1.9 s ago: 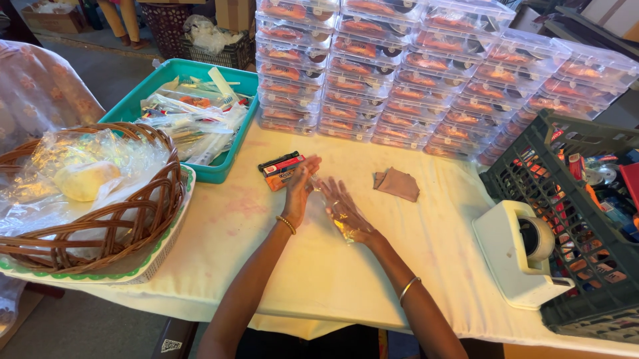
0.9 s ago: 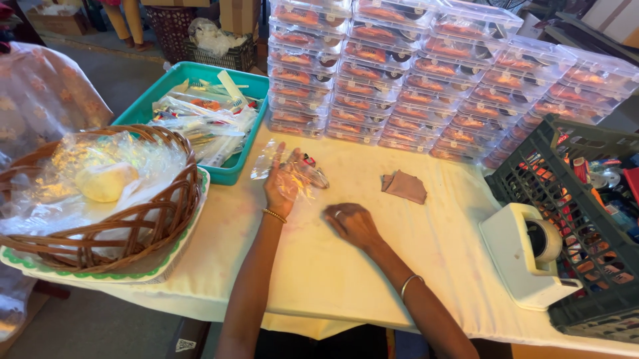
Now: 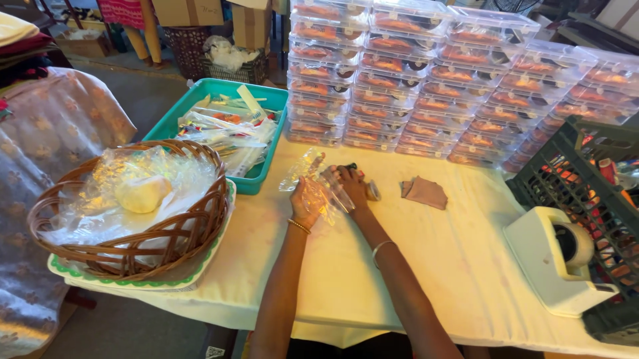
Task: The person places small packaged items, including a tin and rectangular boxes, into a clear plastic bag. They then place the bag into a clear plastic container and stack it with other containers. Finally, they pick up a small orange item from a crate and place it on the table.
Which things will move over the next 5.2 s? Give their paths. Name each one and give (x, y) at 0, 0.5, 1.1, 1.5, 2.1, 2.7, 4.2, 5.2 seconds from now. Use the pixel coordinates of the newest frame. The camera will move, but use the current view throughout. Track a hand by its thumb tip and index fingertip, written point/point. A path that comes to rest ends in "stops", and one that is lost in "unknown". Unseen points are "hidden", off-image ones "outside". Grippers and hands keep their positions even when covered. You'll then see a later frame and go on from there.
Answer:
clear plastic bag: (313, 185) (327, 193) (324, 186) (325, 189) (323, 188) (319, 184) (307, 188) (319, 182)
red and blue toothpaste box: (365, 178) (403, 185) (396, 186) (389, 192) (390, 195) (387, 173) (367, 218) (378, 198)
small dark bottle: (345, 168) (383, 183) stops
small round tin: (373, 189) (426, 207) (427, 203) (432, 206) stops
left hand: (299, 177)/(322, 154) (322, 175)/(321, 167) (309, 172)/(318, 167) (307, 172)/(317, 168) (303, 174)/(315, 169) (289, 177)/(305, 170) (281, 180)/(297, 171) (298, 173)/(315, 166)
right hand: (331, 196)/(335, 178) (382, 214)/(383, 199) (382, 208)/(384, 197) (378, 213)/(377, 201) (384, 207)/(393, 195) (404, 188)/(403, 179) (366, 224)/(373, 210) (380, 209)/(386, 195)

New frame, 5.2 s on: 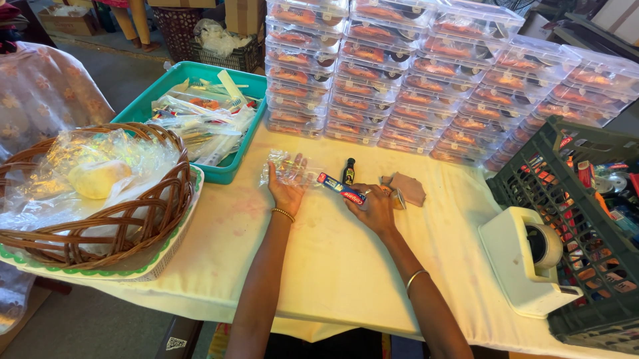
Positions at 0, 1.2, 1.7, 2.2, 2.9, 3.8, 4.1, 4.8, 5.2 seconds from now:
clear plastic bag: (290, 172) (331, 182) (338, 195) (340, 202) (325, 175) (319, 165) (321, 168) (332, 189) (342, 196)
red and blue toothpaste box: (341, 188) (351, 171) (356, 179) (345, 181) (314, 159) (298, 153) (301, 157) (321, 165) (333, 169)
small dark bottle: (348, 173) (348, 173) (348, 173) (348, 173) (348, 173) (347, 192) (346, 191) (377, 171) (363, 177)
left hand: (267, 162)/(287, 156) (333, 196)/(335, 173) (284, 157)/(300, 153) (327, 189)/(325, 173) (311, 168)/(310, 167) (295, 164)/(295, 162) (299, 166)/(298, 163) (316, 173)/(313, 173) (326, 177)/(325, 176)
right hand: (346, 200)/(353, 187) (363, 187)/(372, 171) (369, 189)/(374, 174) (365, 190)/(372, 180) (362, 187)/(371, 178) (343, 197)/(354, 188) (345, 199)/(348, 188) (383, 173)/(392, 167) (372, 177)/(382, 170)

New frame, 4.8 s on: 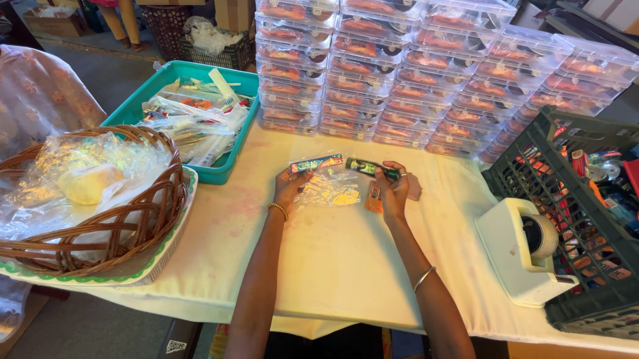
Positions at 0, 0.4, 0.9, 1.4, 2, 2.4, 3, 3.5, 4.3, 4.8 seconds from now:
clear plastic bag: (327, 187) (338, 194) (338, 195) (335, 188) (334, 190) (317, 167) (323, 170) (333, 184) (330, 200) (331, 199)
red and blue toothpaste box: (316, 164) (328, 167) (334, 171) (328, 168) (328, 167) (302, 155) (307, 158) (320, 163) (332, 179) (330, 181)
small dark bottle: (371, 169) (358, 175) (351, 181) (335, 177) (325, 179) (306, 165) (310, 168) (321, 174) (330, 189) (327, 190)
orange soap packet: (374, 197) (374, 197) (374, 197) (374, 197) (374, 197) (374, 197) (373, 183) (376, 175) (358, 202) (343, 204)
left hand: (311, 172)/(308, 172) (322, 175)/(320, 174) (329, 187)/(324, 175) (328, 186)/(321, 173) (327, 187)/(320, 174) (310, 173)/(302, 165) (312, 174)/(305, 167) (321, 182)/(314, 171) (331, 197)/(307, 160) (307, 181)/(298, 165)
right hand: (379, 169)/(387, 163) (368, 174)/(377, 167) (367, 174)/(373, 174) (369, 173)/(362, 174) (361, 181)/(365, 180) (380, 187)/(389, 189) (368, 187)/(381, 181) (386, 168)/(386, 165) (370, 194)/(369, 191) (362, 202)/(363, 193)

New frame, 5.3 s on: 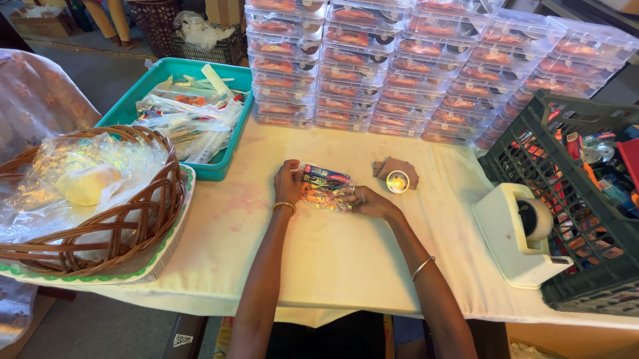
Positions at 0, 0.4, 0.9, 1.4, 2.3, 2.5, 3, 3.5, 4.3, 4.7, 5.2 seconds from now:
left hand: (299, 170)/(297, 162) (295, 170)/(294, 161) (293, 171)/(293, 163) (292, 172)/(295, 163) (291, 170)/(296, 164) (292, 170)/(296, 164) (293, 173)/(298, 165) (294, 171)/(298, 164) (294, 172)/(298, 165) (291, 166)/(294, 158) (340, 230)/(340, 186)
right hand: (344, 211)/(333, 195) (348, 205)/(338, 194) (346, 207)/(327, 195) (348, 204)/(330, 192) (345, 201)/(330, 190) (345, 202)/(329, 192) (344, 199)/(334, 190) (343, 199)/(341, 194) (341, 196)/(338, 192) (375, 172)/(376, 172) (382, 176)/(377, 161)

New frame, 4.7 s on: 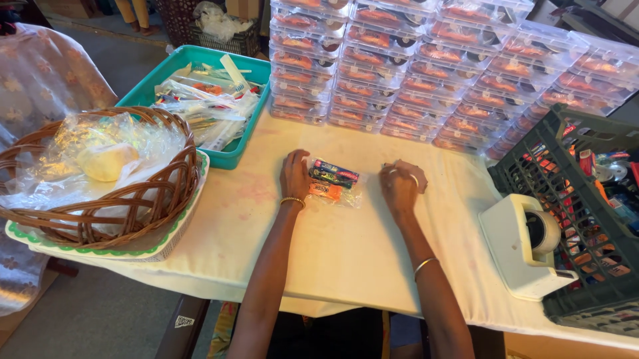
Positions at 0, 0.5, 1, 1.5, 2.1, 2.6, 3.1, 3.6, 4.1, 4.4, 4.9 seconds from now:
clear plastic bag: (334, 183) (341, 191) (334, 186) (334, 183) (335, 182) (335, 183) (333, 182) (334, 181) (352, 166) (344, 178) (348, 173)
red and blue toothpaste box: (336, 171) (338, 172) (336, 173) (337, 171) (337, 172) (338, 173) (338, 172) (338, 173) (362, 166) (361, 182) (363, 178)
small dark bottle: (330, 178) (324, 177) (323, 178) (324, 176) (324, 176) (326, 177) (325, 177) (324, 175) (352, 167) (345, 183) (349, 179)
orange soap packet: (324, 190) (338, 200) (308, 187) (308, 185) (308, 186) (308, 187) (308, 186) (309, 185) (338, 170) (328, 181) (333, 177)
left hand: (303, 162)/(307, 155) (348, 229)/(351, 185) (347, 207)/(350, 199) (349, 200)/(347, 197) (350, 200)/(348, 197) (350, 201)/(348, 199) (347, 205)/(347, 199) (349, 197)/(350, 194) (337, 162)/(344, 159) (324, 152)/(330, 152) (329, 156)/(330, 151)
right hand: (386, 174)/(387, 174) (393, 179)/(389, 163) (379, 190)/(367, 173) (379, 192)/(366, 179) (376, 193)/(365, 178) (377, 193)/(365, 179) (377, 194)/(365, 182) (379, 191)/(367, 171) (359, 185)/(367, 160) (361, 180)/(364, 165) (371, 170)/(373, 157)

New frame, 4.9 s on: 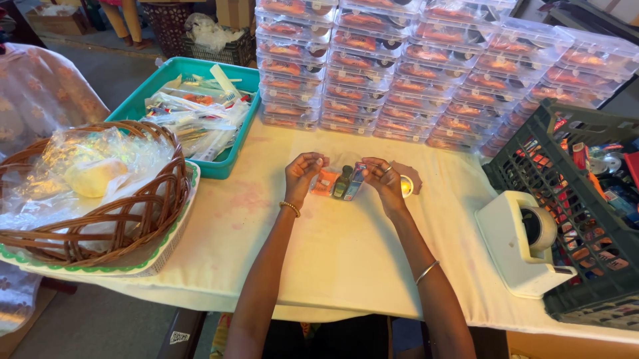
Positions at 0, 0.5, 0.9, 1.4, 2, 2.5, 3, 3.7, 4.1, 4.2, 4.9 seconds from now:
clear plastic bag: (340, 177) (341, 178) (343, 183) (325, 175) (323, 168) (323, 169) (327, 173) (330, 176) (335, 181) (335, 181) (341, 179)
red and blue toothpaste box: (355, 182) (357, 181) (360, 187) (341, 175) (336, 164) (337, 166) (343, 170) (346, 173) (350, 181) (350, 181) (356, 185)
small dark bottle: (341, 183) (343, 183) (346, 187) (330, 180) (326, 171) (327, 173) (332, 176) (334, 177) (337, 184) stops
orange soap packet: (326, 182) (326, 183) (330, 187) (314, 187) (313, 180) (312, 181) (315, 182) (317, 183) (320, 186) (320, 186) (326, 184)
left hand: (321, 161)/(322, 156) (318, 160)/(320, 157) (342, 186)/(337, 164) (318, 175)/(315, 165) (314, 169)/(308, 160) (313, 170)/(308, 161) (320, 173)/(316, 164) (323, 174)/(319, 165) (324, 175)/(325, 171) (323, 172)/(326, 171) (321, 164)/(323, 156)
right hand: (363, 173)/(364, 160) (370, 169)/(371, 162) (372, 166)/(371, 161) (362, 192)/(355, 190) (359, 186)/(359, 183) (361, 184)/(360, 183) (355, 187)/(355, 176) (349, 188)/(350, 182) (363, 172)/(362, 164) (362, 174)/(364, 163) (371, 172)/(370, 165)

